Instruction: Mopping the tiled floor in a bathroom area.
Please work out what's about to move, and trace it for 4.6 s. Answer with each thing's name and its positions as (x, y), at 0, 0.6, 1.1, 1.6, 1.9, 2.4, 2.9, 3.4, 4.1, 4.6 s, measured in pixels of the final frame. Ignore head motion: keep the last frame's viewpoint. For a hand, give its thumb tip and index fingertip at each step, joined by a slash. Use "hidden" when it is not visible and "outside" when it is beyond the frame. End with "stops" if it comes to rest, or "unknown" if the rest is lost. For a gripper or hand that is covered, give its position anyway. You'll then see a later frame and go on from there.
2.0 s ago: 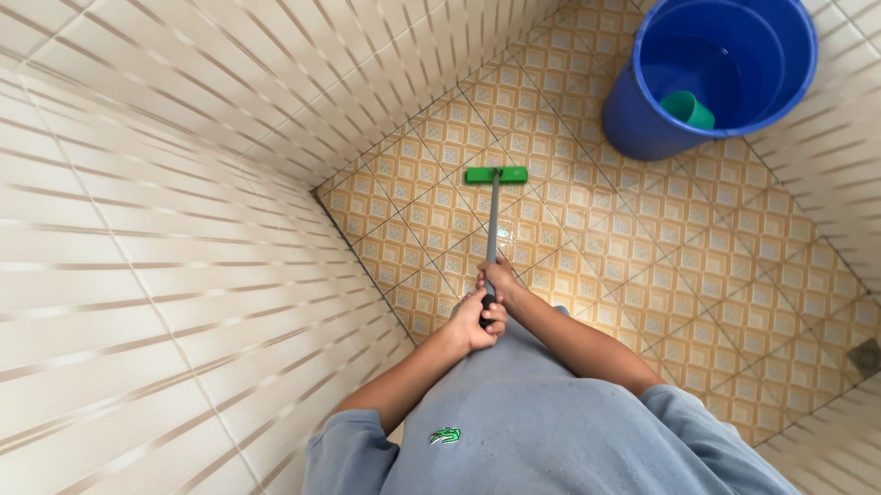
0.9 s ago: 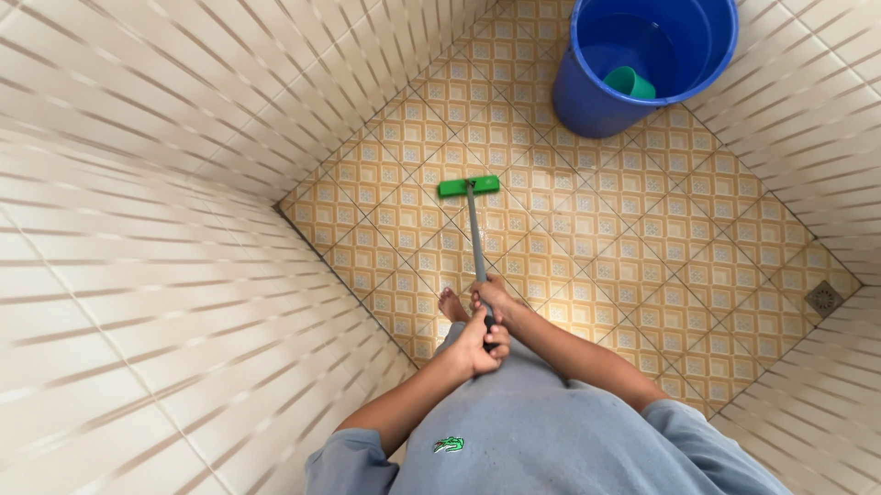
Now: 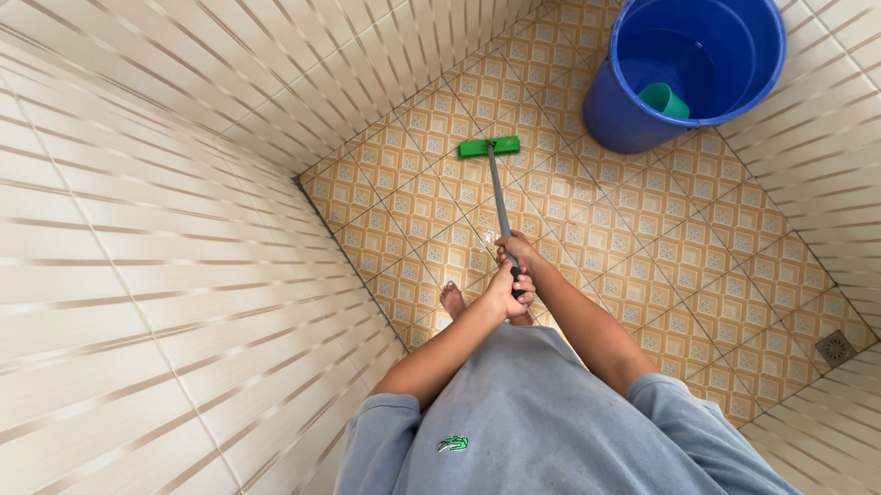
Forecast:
green floor brush with long grey handle: (497, 195) (502, 236) (495, 257) (487, 228) (482, 212) (474, 189) (475, 203) (486, 254) (488, 299) (460, 289)
left hand: (507, 255)/(522, 269) (507, 294)/(518, 309) (513, 316)/(523, 337) (500, 294)/(511, 309) (494, 278)/(505, 292) (482, 255)/(499, 267) (487, 272)/(503, 284) (509, 313)/(528, 325) (532, 353)/(552, 365) (501, 338)/(514, 353)
right hand: (494, 240)/(499, 237) (490, 276)/(497, 271) (490, 303)/(499, 293) (482, 279)/(489, 269) (478, 265)/(490, 249) (474, 243)/(486, 227) (476, 260)/(488, 242) (491, 300)/(500, 281) (508, 343)/(510, 320) (476, 329)/(478, 315)

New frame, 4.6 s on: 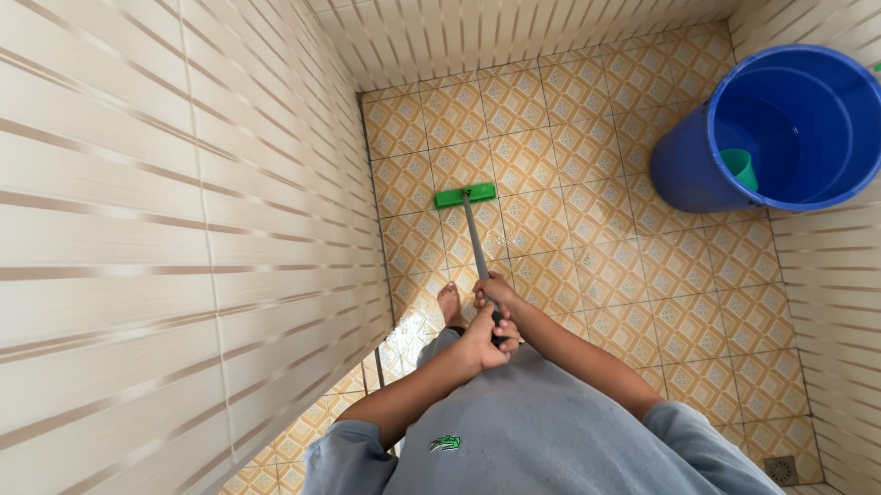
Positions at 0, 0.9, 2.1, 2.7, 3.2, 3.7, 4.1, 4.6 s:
green floor brush with long grey handle: (476, 242) (453, 208) (460, 247) (456, 246) (451, 242) (445, 219) (441, 199) (456, 206)
left hand: (494, 299)/(501, 315) (467, 274)/(478, 289) (475, 306)/(483, 323) (467, 306)/(476, 326) (460, 302)/(468, 322) (457, 276)/(465, 293) (451, 254)/(459, 271) (450, 272)/(455, 292)
right hand: (472, 286)/(478, 277) (454, 261)/(467, 246) (457, 290)/(465, 287) (450, 292)/(459, 289) (446, 287)/(452, 284) (441, 262)/(450, 261) (438, 240)/(445, 236) (442, 252)/(449, 252)

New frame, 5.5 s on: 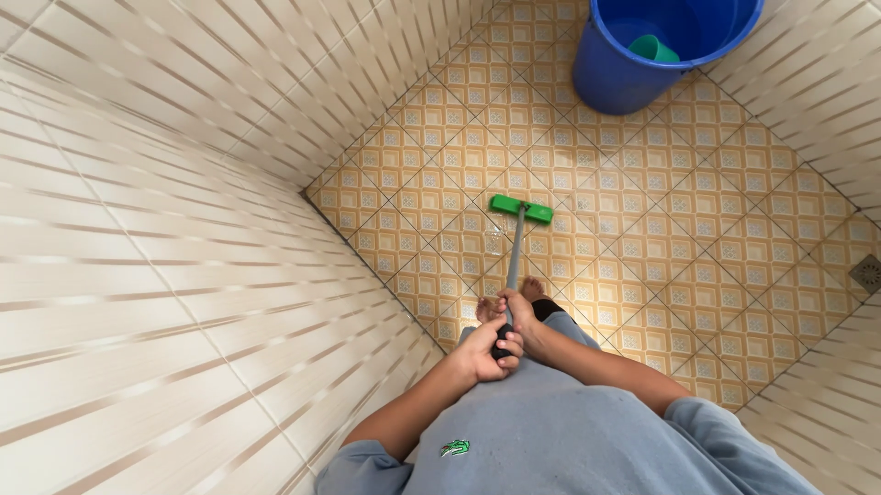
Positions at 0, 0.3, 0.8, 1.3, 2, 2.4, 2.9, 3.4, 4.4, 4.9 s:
green floor brush with long grey handle: (516, 253) (530, 242) (563, 195) (583, 150) (567, 162) (557, 164) (561, 144) (577, 120) (565, 162) (597, 158)
left hand: (504, 312)/(515, 328) (507, 305)/(519, 320) (535, 262)/(547, 277) (558, 208)/(572, 221) (544, 213)/(551, 227) (538, 205)/(544, 219) (531, 189)/(537, 203) (542, 170)/(548, 182) (529, 195)/(527, 207) (547, 193)/(549, 204)
right hand: (495, 290)/(505, 299) (503, 282)/(510, 292) (536, 240)/(537, 249) (559, 190)/(557, 198) (540, 200)/(538, 210) (523, 200)/(529, 211) (528, 180)/(528, 189) (541, 159)/(547, 161) (526, 188)/(528, 198) (552, 184)/(556, 189)

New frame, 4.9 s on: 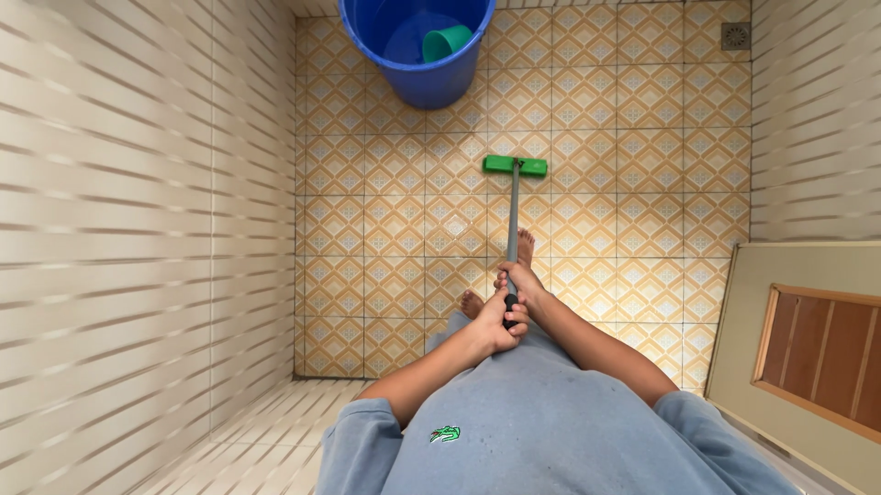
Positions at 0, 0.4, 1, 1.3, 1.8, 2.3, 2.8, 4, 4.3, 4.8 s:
green floor brush with long grey handle: (513, 219) (526, 176) (541, 112) (546, 108) (552, 140) (552, 149) (547, 129) (570, 109) (575, 113) (567, 71)
left hand: (506, 285)/(518, 299) (520, 243)/(535, 255) (539, 177)/(555, 187) (549, 172)/(566, 182) (561, 198)/(576, 206) (568, 197)/(578, 211) (552, 195)/(568, 207) (579, 162)/(597, 174) (588, 170)/(602, 182) (580, 124)/(591, 134)
right hand: (497, 262)/(505, 262) (511, 224)/(519, 218) (528, 165)/(533, 163) (534, 162)/(539, 160) (540, 187)/(543, 185) (535, 198)/(543, 200) (533, 187)/(540, 183) (552, 158)/(567, 165) (553, 168)/(568, 171) (547, 129)/(564, 133)

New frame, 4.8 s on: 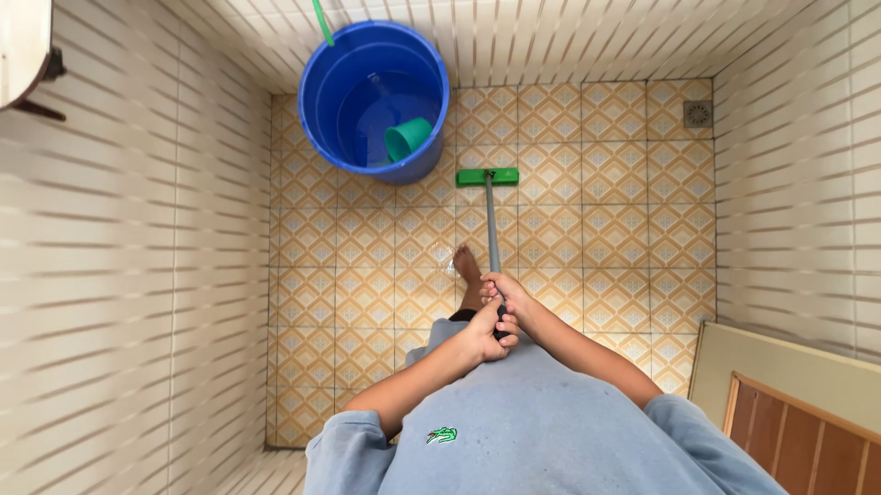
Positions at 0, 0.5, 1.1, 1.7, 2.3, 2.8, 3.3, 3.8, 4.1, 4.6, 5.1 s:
green floor brush with long grey handle: (491, 230) (488, 165) (489, 111) (500, 142) (502, 176) (499, 175) (499, 118) (504, 110) (503, 127) (504, 148) (498, 131)
left hand: (500, 292)/(507, 309) (491, 227)/(500, 241) (493, 168)/(500, 178) (507, 201)/(515, 208) (519, 223)/(527, 235) (514, 228)/(519, 238) (500, 176)/(510, 189) (512, 173)/(520, 183) (507, 187)/(516, 197) (510, 186)/(519, 195) (497, 186)/(507, 196)
right hand: (478, 276)/(493, 283) (476, 217)/(486, 222) (478, 164)/(486, 169) (490, 187)/(499, 185) (492, 216)/(509, 223) (486, 224)/(502, 227) (487, 164)/(492, 158) (495, 159)/(501, 155) (491, 176)/(501, 175) (489, 187)/(499, 193) (481, 179)/(490, 184)

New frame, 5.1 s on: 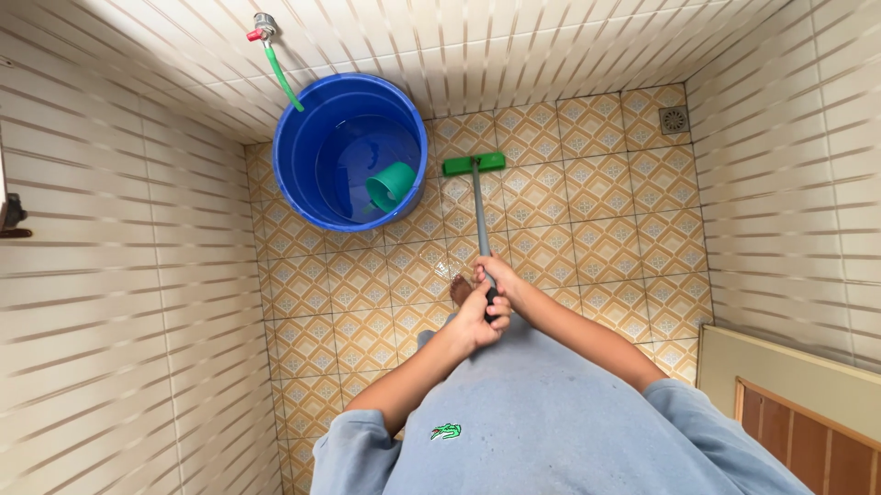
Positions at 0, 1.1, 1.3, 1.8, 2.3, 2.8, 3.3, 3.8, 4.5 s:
green floor brush with long grey handle: (480, 216) (487, 207) (495, 215) (516, 197) (548, 159) (566, 133) (557, 161) (559, 154) (585, 108)
left hand: (487, 277)/(498, 291) (487, 265)/(491, 280) (496, 270)/(498, 286) (511, 258)/(512, 272) (541, 219)/(551, 233) (561, 194)/(576, 204) (565, 214)/(574, 228) (560, 211)/(571, 225) (598, 167)/(611, 177)
right hand: (469, 261)/(479, 263) (471, 245)/(482, 256) (479, 250)/(489, 260) (494, 238)/(501, 243) (527, 205)/(536, 204) (546, 181)/(553, 176) (538, 206)/(548, 213) (537, 201)/(546, 205) (573, 156)/(577, 152)

